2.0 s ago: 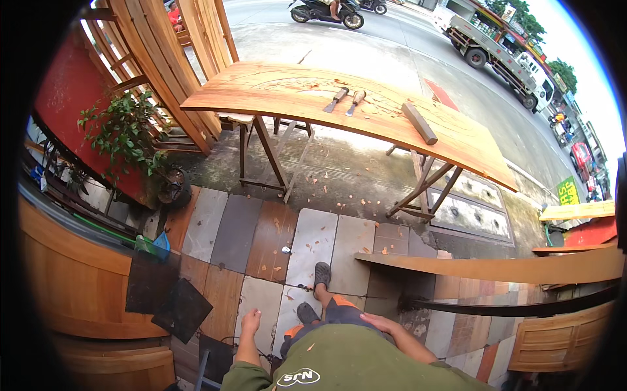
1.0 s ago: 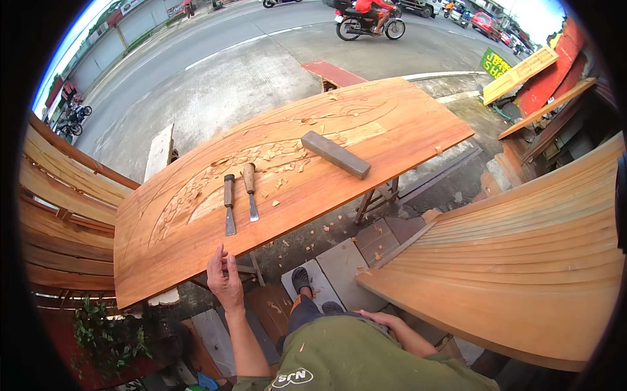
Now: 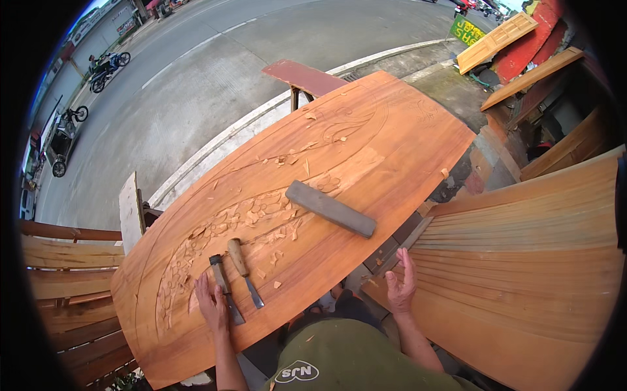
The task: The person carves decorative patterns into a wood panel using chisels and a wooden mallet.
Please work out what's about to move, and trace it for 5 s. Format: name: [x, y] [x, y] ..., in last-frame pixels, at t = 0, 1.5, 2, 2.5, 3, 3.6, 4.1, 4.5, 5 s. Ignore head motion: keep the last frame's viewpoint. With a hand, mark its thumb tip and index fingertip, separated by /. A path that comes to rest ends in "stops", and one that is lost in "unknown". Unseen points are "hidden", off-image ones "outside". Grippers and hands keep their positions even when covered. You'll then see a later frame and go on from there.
rectangular wooden block mallet: [331, 209] [329, 208] [323, 206] [383, 161] [401, 147] [406, 148] [405, 151] stops
wide chisel with black-wrapped handle: [225, 288] [225, 288] [226, 283] [220, 271] [220, 278] [280, 169] [352, 165] [322, 121] [317, 129]
left hand: [217, 284]/[205, 272] [217, 283]/[204, 274] [224, 268]/[216, 265] [224, 268]/[216, 263] [223, 276]/[209, 275] [278, 176]/[270, 164] [358, 167]/[352, 146] [313, 115]/[311, 121] [296, 127]/[291, 127]
right hand: [386, 270]/[404, 249] [355, 224]/[358, 202] [350, 232]/[352, 197] [387, 196]/[380, 185] [398, 172]/[397, 168] [397, 175]/[395, 172] [394, 180]/[392, 175] [396, 182]/[396, 175] [398, 186]/[394, 180]

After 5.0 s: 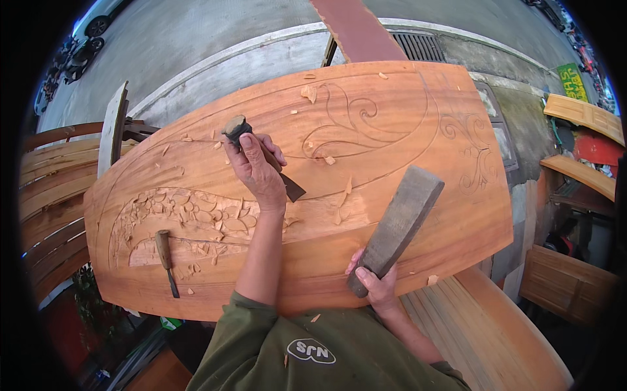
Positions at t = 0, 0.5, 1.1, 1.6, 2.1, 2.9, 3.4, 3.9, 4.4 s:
rectangular wooden block mallet: [398, 230] [452, 207] [465, 79] [324, 38] outside [320, 62] [365, 5] outside [366, 15]
wide chisel with black-wrapped handle: [265, 159] [284, 125] [301, 100] [308, 100] [307, 102] [308, 117] [303, 107] [307, 99] [319, 103]
left hand: [241, 137]/[246, 123] [254, 93]/[266, 93] [289, 62]/[296, 69] [312, 62]/[310, 67] [308, 63]/[310, 71] [305, 72]/[308, 83] [297, 63]/[301, 73] [307, 57]/[309, 65] [327, 61]/[328, 69]
right hand: [358, 269]/[363, 253] [417, 256]/[422, 239] [440, 122]/[453, 93] [356, 52]/[333, 21] [348, 17]/outside [351, 53]/[324, 32] [352, 12]/outside outside [373, 40]/[363, 6]

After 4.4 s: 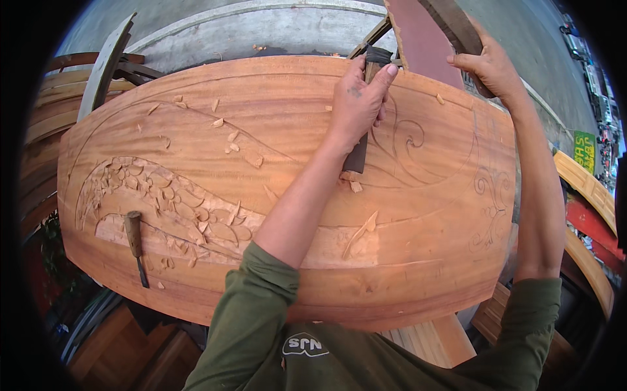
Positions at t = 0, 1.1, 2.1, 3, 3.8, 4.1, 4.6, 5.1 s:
rectangular wooden block mallet: [453, 27] [422, 28] [397, 54] [459, 27] [429, 77] [443, 76] [502, 116] [522, 66]
wide chisel with black-wrapped handle: [365, 111] [359, 116] [354, 117] [359, 118] [370, 120] [376, 124] [346, 105] [352, 105]
left hand: [396, 65]/[388, 72] [386, 67]/[379, 76] [382, 62]/[374, 74] [388, 67]/[380, 75] [409, 79]/[399, 82] [412, 74]/[414, 88] [356, 47]/[353, 59] [363, 48]/[359, 60]
right hand: [450, 60]/[452, 16] [445, 68]/[441, 25] [436, 71]/[435, 31] [453, 59]/[453, 17] [449, 122]/[448, 65] [454, 133]/[463, 78] [461, 152]/[479, 122] [491, 76]/[505, 62]

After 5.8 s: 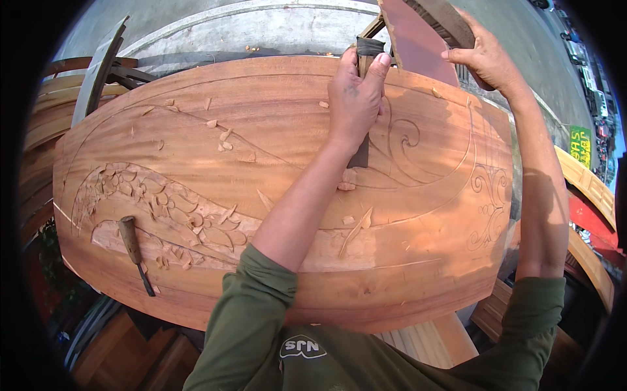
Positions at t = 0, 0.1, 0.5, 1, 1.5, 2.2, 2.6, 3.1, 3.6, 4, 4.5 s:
rectangular wooden block mallet: [446, 23] [472, 18] [454, 17] [463, 43] [404, 50] [446, 41] [503, 28] [480, 24] [456, 31] [435, 30] [490, 16]
wide chisel with black-wrapped handle: [363, 104] [364, 104] [361, 107] [358, 105] [362, 109] [379, 110] [366, 110] [376, 112] [363, 110] [371, 114] [376, 114]
left hand: [385, 53]/[378, 63] [386, 52]/[379, 64] [380, 56]/[373, 71] [368, 50]/[365, 67] [390, 60]/[381, 70] [410, 67]/[396, 73] [395, 61]/[377, 67] [397, 65]/[384, 72] [393, 64]/[379, 70] [396, 65]/[385, 72] [406, 71]/[395, 74]
right hand: [442, 61]/[435, 15] [443, 42]/[452, 12] [426, 50]/[431, 9] [447, 65]/[459, 30] [440, 82]/[428, 34] [444, 76]/[451, 33] [468, 28]/[481, 22] [445, 44]/[452, 15] [446, 46]/[462, 12] [444, 63]/[437, 16] [457, 42]/[466, 11]

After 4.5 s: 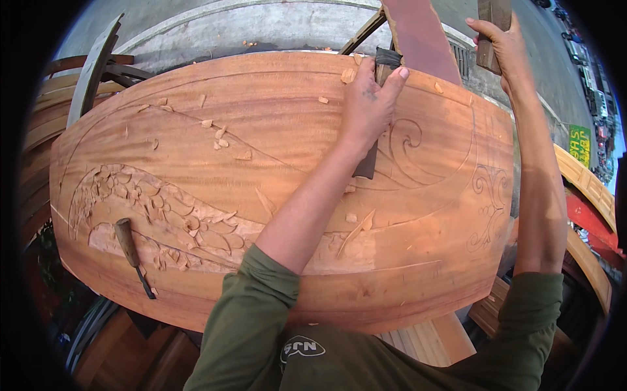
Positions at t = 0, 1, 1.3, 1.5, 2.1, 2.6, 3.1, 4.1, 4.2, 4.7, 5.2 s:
rectangular wooden block mallet: [495, 16] [438, 43] [411, 60] [488, 26] [436, 48] [433, 69] [480, 228] [474, 236] [474, 237] [478, 240] [481, 239]
wide chisel with black-wrapped handle: [376, 114] [371, 119] [366, 120] [372, 122] [373, 125] [383, 132] [348, 125] [213, 206] [214, 226] [241, 252] [232, 277]
left hand: [408, 70]/[396, 73] [403, 76]/[391, 79] [400, 72]/[388, 77] [405, 73]/[394, 78] [407, 76]/[395, 81] [417, 82]/[403, 92] [381, 125]/[353, 101] [236, 171]/[230, 146] [242, 189]/[233, 163] [260, 235]/[247, 202] [237, 237]/[207, 203]
right hand: [460, 40]/[469, 9] [461, 80]/[449, 29] [449, 99]/[439, 45] [455, 55]/[462, 16] [460, 100]/[446, 45] [454, 118]/[456, 61] [454, 252]/[469, 228] [452, 252]/[467, 230] [454, 251]/[468, 231] [462, 247]/[474, 232] [465, 246]/[474, 235]

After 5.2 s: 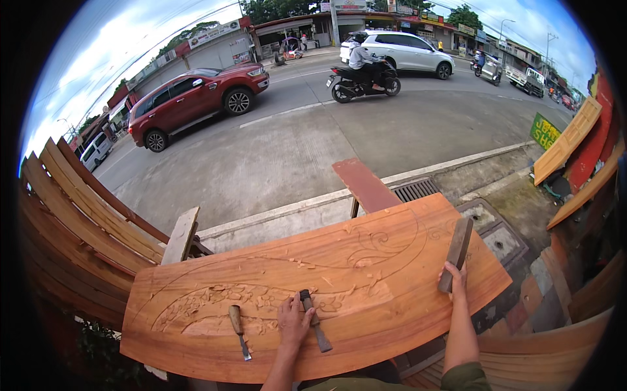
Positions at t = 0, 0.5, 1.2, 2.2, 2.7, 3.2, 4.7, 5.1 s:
rectangular wooden block mallet: [456, 254] [455, 254] [453, 252] [413, 255] [420, 266] [420, 266] [414, 260] [412, 259]
left hand: [315, 311]/[297, 293] [301, 306]/[291, 295] [293, 304]/[283, 294] [181, 376]/[187, 371] [182, 362]/[185, 360] [186, 364]/[191, 361] [313, 309]/[297, 293] [320, 310]/[299, 294]
right hand: [447, 264]/[453, 258] [446, 264]/[451, 257] [446, 260]/[450, 254] [410, 278]/[420, 251] [459, 309]/[482, 311] [437, 322]/[430, 322] [413, 282]/[422, 266] [415, 279]/[423, 266]

